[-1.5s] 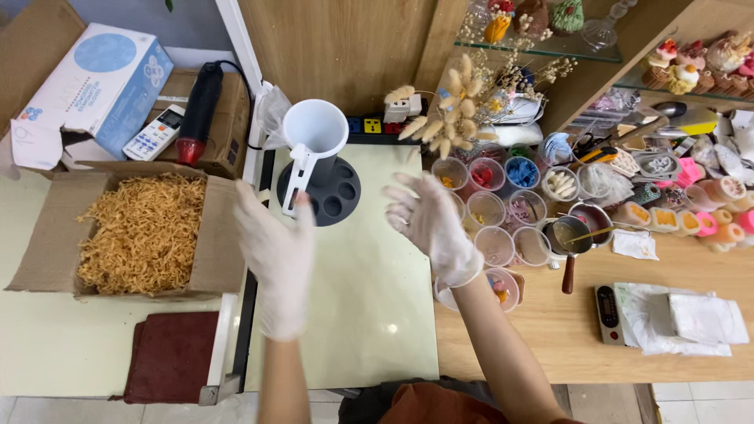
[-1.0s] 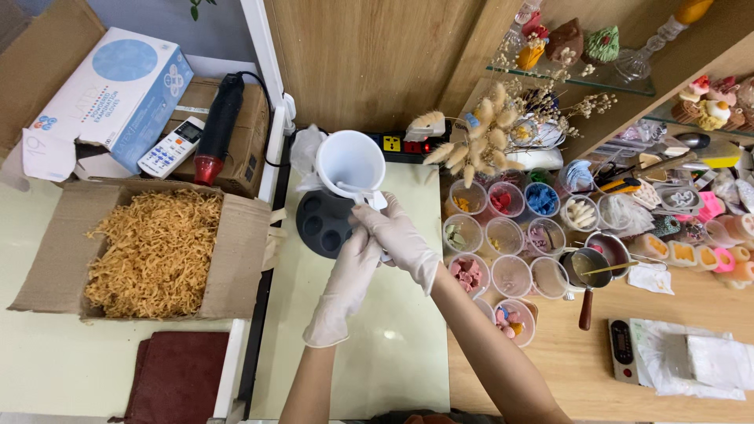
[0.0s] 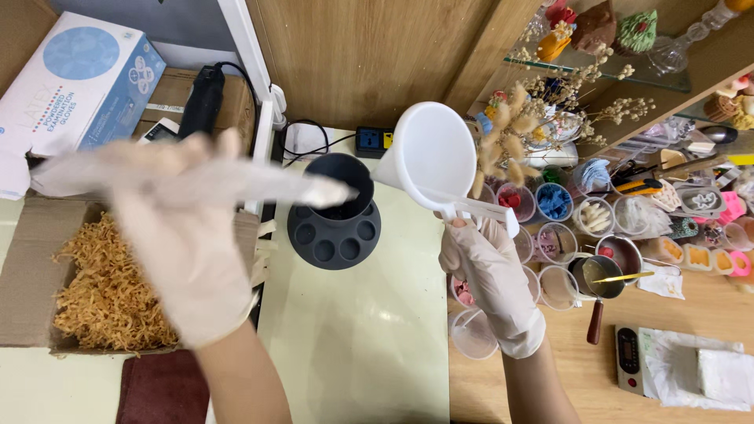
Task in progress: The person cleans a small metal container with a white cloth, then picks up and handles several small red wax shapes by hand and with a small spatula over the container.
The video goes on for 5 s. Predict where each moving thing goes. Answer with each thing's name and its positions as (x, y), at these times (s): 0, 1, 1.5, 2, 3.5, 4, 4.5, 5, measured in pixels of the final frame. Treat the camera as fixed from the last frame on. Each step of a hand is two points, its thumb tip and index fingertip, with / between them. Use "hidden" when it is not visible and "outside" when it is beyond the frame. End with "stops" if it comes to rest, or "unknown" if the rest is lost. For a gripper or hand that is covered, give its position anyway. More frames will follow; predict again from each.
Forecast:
white plastic funnel with handle: (429, 158) (341, 150) (380, 101) (441, 118) (403, 231) stops
clear piping bag with metal tip: (194, 177) hidden hidden hidden outside (654, 379) (719, 363) outside
small metal saucepan with wooden handle: (598, 278) (598, 278) (598, 278) (598, 278) (598, 278) (598, 278) (598, 278) (525, 276)
thin gold stirring spoon: (621, 278) (621, 278) (621, 278) (621, 278) (621, 278) (621, 278) (621, 278) (550, 277)
cream electric wax warmer: hidden hidden hidden hidden (580, 311) (580, 311) (580, 311) (520, 287)
right hand: (459, 223)/(446, 228) (399, 204)/(385, 205) (458, 152)/(428, 169) (519, 181)/(488, 214) outside/(445, 378) outside (576, 346)/(563, 347) (500, 299)/(494, 306)

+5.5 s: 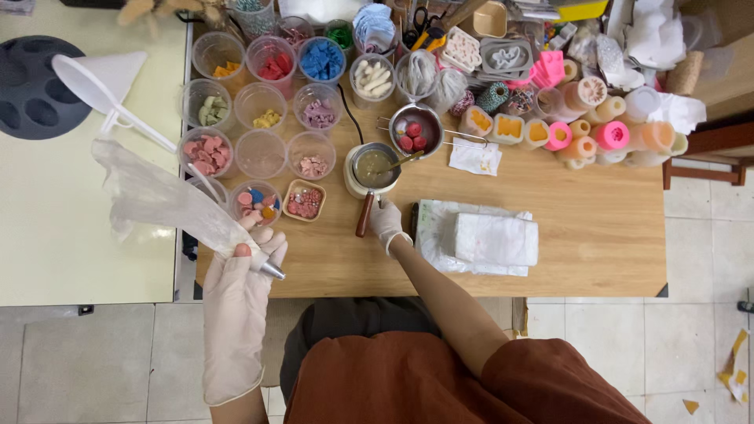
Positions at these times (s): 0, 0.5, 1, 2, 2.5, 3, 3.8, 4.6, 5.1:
clear piping bag with metal tip: (177, 207) (182, 200) (365, 142) (451, 236) (463, 284) (418, 283) (345, 321) (364, 315) (333, 297)
small metal saucepan with wooden handle: (376, 167) (386, 181) (411, 176) (411, 176) (411, 176) (411, 176) (392, 178) (449, 176) (393, 179)
thin gold stirring spoon: (398, 164) (412, 177) (437, 171) (437, 171) (437, 171) (437, 171) (415, 168) (476, 164) (414, 164)
cream electric wax warmer: (370, 178) (379, 192) (385, 187) stops
left hand: (243, 245)/(251, 221) (252, 247)/(256, 223) (367, 235)/(379, 220) (403, 279)/(395, 249) (430, 300)/(410, 249) (414, 289)/(420, 273) (344, 311)/(348, 308) (357, 312)/(365, 304) (325, 285)/(339, 273)
right hand: (371, 199)/(370, 202) (384, 208)/(377, 215) (462, 224)/(450, 208) (512, 235)/(533, 212) (489, 292)/(496, 256) (438, 290)/(437, 276) (391, 215)/(388, 218) (448, 219)/(441, 224) (398, 214)/(392, 217)

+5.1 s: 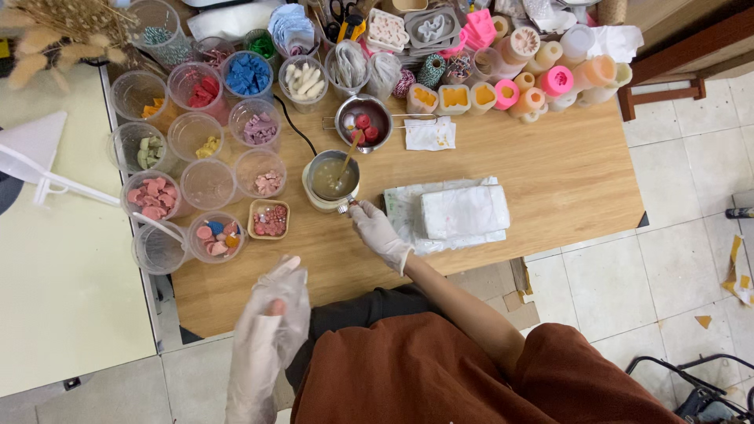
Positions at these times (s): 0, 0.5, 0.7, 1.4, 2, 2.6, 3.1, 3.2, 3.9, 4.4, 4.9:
clear piping bag with metal tip: (289, 316) (333, 281) (347, 274) (346, 254) (343, 267) (308, 275) (284, 279) (282, 282) (269, 295) (270, 315) (260, 317)
small metal saucepan with wooden handle: (333, 177) (319, 188) (326, 177) (320, 160) (326, 159) (286, 163) (268, 173) (274, 180) (252, 200) (241, 228) (232, 230)
thin gold stirring spoon: (349, 157) (340, 164) (350, 152) (351, 140) (370, 136) (319, 122) (282, 132) (284, 150) (262, 173) (247, 199) (239, 196)
small white wiping cloth: (430, 133) (430, 133) (430, 133) (430, 133) (412, 141) (323, 159) (288, 214) (303, 222) (312, 243) (327, 175) (329, 172)
left hand: (277, 307)/(290, 289) (334, 251)/(322, 240) (346, 237)/(344, 227) (334, 225)/(336, 210) (331, 241)/(333, 217) (285, 255)/(288, 230) (267, 252)/(266, 231) (276, 256)/(273, 231) (260, 275)/(258, 251) (254, 303)/(247, 280) (249, 304)/(245, 278)
right hand: (351, 209)/(347, 213) (339, 228)/(340, 230) (354, 222)/(355, 226) (436, 149)/(433, 148) (414, 142)/(414, 143) (364, 137)/(310, 129) (304, 176)/(277, 179) (319, 186)/(303, 188) (323, 211)/(309, 221) (317, 195)/(309, 173) (318, 196)/(311, 173)

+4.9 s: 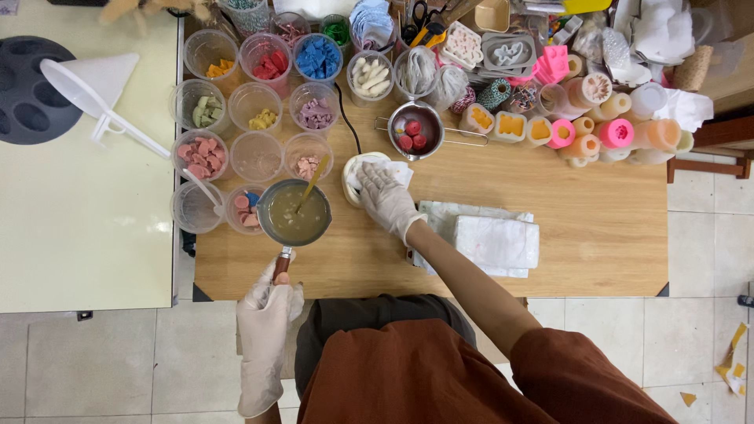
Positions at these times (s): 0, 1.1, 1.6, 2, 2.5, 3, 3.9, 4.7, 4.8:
clear piping bag with metal tip: (296, 303) (318, 314) (313, 316) (314, 315) (315, 315) (316, 312) (380, 256) (374, 262) (358, 270)
small metal saucepan with wooden handle: (295, 213) (320, 229) (316, 228) (318, 230) (320, 228) (322, 229) (387, 184) (384, 178) (384, 178)
thin gold stirring spoon: (312, 183) (336, 200) (332, 199) (336, 201) (339, 199) (340, 200) (397, 163) (392, 159) (392, 159)
small white wiping cloth: (382, 175) (377, 176) (386, 160) (370, 176) (368, 173) (367, 169) (490, 177) (485, 154) (485, 154)
left hand: (288, 287)/(289, 261) (312, 290)/(314, 267) (307, 296)/(308, 270) (309, 294)/(309, 271) (311, 294)/(313, 271) (312, 295)/(313, 268) (380, 230)/(384, 218) (368, 233)/(370, 225) (344, 246)/(348, 235)
right hand: (365, 195)/(363, 171) (354, 200)/(360, 170) (393, 165)/(396, 152) (362, 199)/(372, 171) (361, 190)/(369, 165) (360, 186)/(370, 162) (498, 175)/(500, 171) (506, 158)/(515, 149) (488, 182)/(490, 177)

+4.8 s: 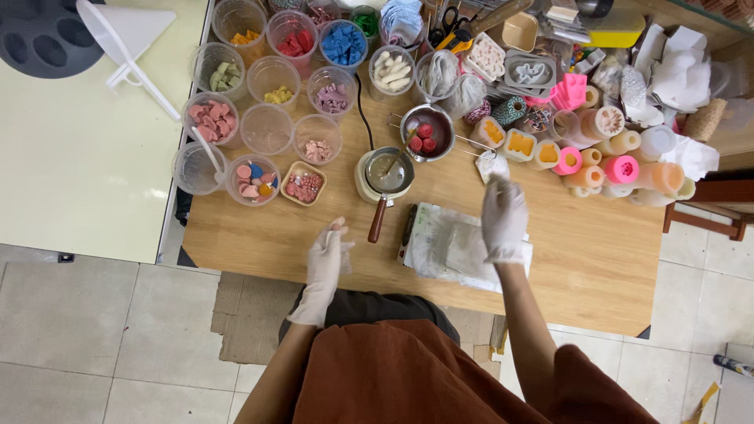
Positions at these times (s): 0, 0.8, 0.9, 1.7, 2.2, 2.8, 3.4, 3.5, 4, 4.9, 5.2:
clear piping bag with metal tip: (344, 257) (264, 295) (260, 298) (278, 266) (290, 220) (335, 230) (338, 259) (338, 258) (329, 255) (347, 260) (340, 281)
left hand: (335, 230)/(340, 221) (249, 270)/(262, 259) (247, 273)/(260, 261) (259, 244)/(280, 230) (262, 203)/(301, 166) (317, 230)/(320, 202) (326, 271)/(321, 249) (320, 265)/(311, 244) (329, 252)/(319, 248) (309, 252)/(333, 249) (343, 245)/(348, 222)
right hand: (488, 192)/(491, 187) (324, 199)/(330, 189) (326, 200)/(329, 192) (377, 212)/(377, 212) (402, 166)/(406, 164) (344, 237)/(352, 217) (339, 261)/(349, 242) (355, 250)/(352, 233) (341, 249)/(351, 244) (356, 258)/(367, 247) (366, 313)/(373, 262)

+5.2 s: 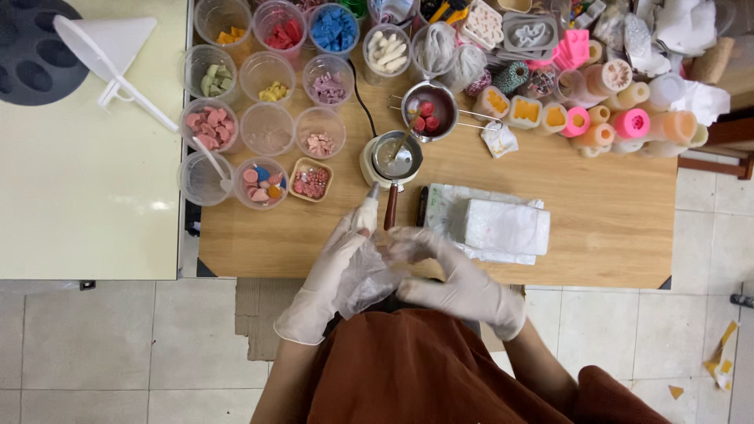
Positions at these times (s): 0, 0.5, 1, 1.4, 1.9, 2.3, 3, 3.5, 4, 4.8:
clear piping bag with metal tip: (365, 265) (378, 273) (384, 279) (382, 281) (385, 285) (381, 285) (375, 278) (374, 265) (430, 257) (429, 216)
left hand: (364, 229)/(365, 206) (393, 228)/(388, 242) (396, 230)/(400, 252) (411, 237)/(393, 244) (417, 245)/(399, 252) (414, 244)/(398, 248) (406, 230)/(403, 249) (392, 210)/(395, 239) (401, 209)/(416, 205) (364, 186)/(365, 182)
right hand: (403, 296)/(404, 244) (396, 209)/(393, 230) (413, 247)/(410, 249) (417, 236)/(414, 249) (424, 249)/(424, 246) (422, 238)/(416, 247) (419, 245)/(420, 234) (494, 221)/(498, 211) (503, 225)/(512, 211) (461, 214)/(474, 209)

